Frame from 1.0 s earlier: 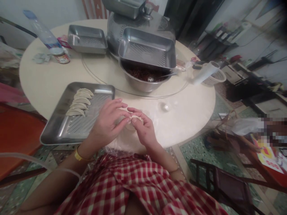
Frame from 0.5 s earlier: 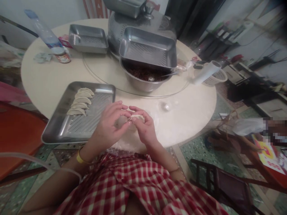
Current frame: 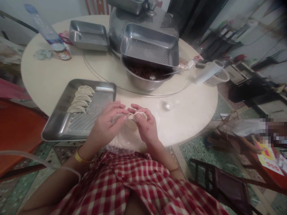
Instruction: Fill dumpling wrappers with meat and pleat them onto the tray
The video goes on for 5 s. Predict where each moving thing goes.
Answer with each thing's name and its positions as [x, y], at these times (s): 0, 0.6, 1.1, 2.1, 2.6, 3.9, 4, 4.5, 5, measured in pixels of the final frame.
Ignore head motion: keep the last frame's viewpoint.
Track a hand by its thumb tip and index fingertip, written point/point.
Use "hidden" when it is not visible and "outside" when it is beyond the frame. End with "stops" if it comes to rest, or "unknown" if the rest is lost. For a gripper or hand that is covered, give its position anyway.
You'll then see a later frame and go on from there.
pale crescent dumpling: [138, 115] [137, 116] [136, 116] [130, 117] [127, 116] [130, 118] [130, 118] [130, 120] [135, 119]
left hand: [127, 117]/[129, 115] [128, 119]/[129, 119] [128, 117]/[129, 116] [132, 118]/[134, 112] [128, 113]/[130, 111] [133, 117]/[133, 116] [132, 117]/[133, 114] [133, 119]/[136, 116] [136, 120]/[137, 117]
right hand: [135, 115]/[135, 114] [134, 116]/[133, 115] [133, 116]/[131, 114] [137, 110]/[126, 101] [138, 115]/[134, 112] [139, 118]/[136, 117] [138, 120]/[135, 117] [142, 120]/[137, 117] [146, 118]/[145, 119]

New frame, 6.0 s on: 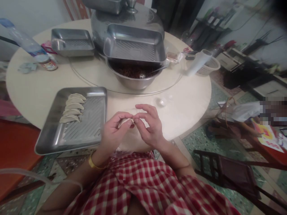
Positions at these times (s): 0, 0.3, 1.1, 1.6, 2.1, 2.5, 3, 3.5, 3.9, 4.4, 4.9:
pale crescent dumpling: [127, 121] [127, 120] [128, 120] [129, 120] [131, 121] [132, 121] [135, 122] stops
right hand: [136, 119]/[133, 119] [136, 121]/[131, 120] [136, 122]/[136, 120] [139, 122]/[134, 123] [141, 122]/[141, 123] [140, 123]/[139, 125] [144, 122]/[142, 121] [142, 119]/[140, 121] [144, 118]/[143, 119] [142, 119]/[140, 120] [141, 119]/[141, 119]

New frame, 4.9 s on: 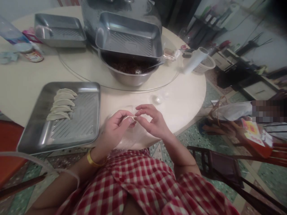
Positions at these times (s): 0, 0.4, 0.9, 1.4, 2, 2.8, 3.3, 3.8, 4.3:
pale crescent dumpling: [130, 119] [131, 118] [128, 117] [124, 117] stops
left hand: [131, 117]/[131, 117] [131, 117]/[132, 117] [128, 114]/[128, 116] [124, 114]/[122, 115] [121, 114]/[120, 116] [120, 114]/[121, 116] [124, 115]/[123, 116] [125, 116]/[126, 116] [126, 117]/[128, 116]
right hand: [136, 117]/[136, 117] [140, 115]/[137, 117] [143, 113]/[139, 111] [136, 112]/[137, 114] [147, 85]/[140, 83] [141, 102]/[148, 108] [128, 122]/[126, 116] [130, 122]/[128, 119] [127, 123]/[128, 121]

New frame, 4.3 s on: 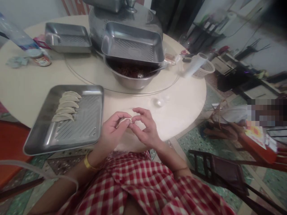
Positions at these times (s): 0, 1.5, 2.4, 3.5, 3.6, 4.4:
pale crescent dumpling: [126, 121] [130, 121] [133, 122] [131, 125] [129, 125] [124, 126]
left hand: [128, 119]/[130, 118] [132, 121]/[133, 120] [132, 121]/[135, 120] [127, 123]/[131, 116] [125, 124]/[131, 116] [124, 126]/[128, 119]
right hand: [130, 125]/[131, 122] [137, 124]/[135, 121] [137, 123]/[131, 117] [130, 126]/[126, 114] [129, 124]/[123, 115] [122, 127]/[120, 116]

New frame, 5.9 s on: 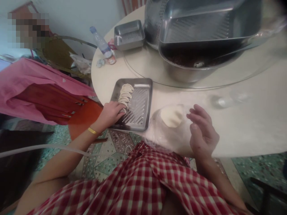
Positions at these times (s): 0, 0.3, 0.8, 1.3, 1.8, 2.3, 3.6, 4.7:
left hand: [124, 112]/[125, 109] [126, 111]/[125, 110] [123, 108]/[124, 108] [124, 109]/[123, 110] [124, 109]/[125, 108] [124, 110]/[126, 108] [111, 107]/[111, 106] [116, 112]/[117, 110]
right hand: [190, 125]/[190, 116] [191, 126]/[193, 116] [205, 121]/[205, 113] [203, 120]/[204, 112] stops

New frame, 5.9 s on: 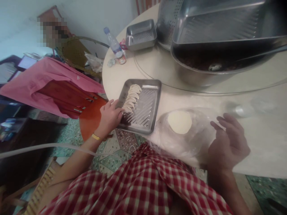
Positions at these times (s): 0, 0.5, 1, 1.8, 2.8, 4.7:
left hand: [120, 113]/[122, 111] [121, 112]/[123, 110] [123, 112]/[124, 112] [156, 142]/[163, 139] [122, 113]/[121, 109] [126, 108]/[128, 107]

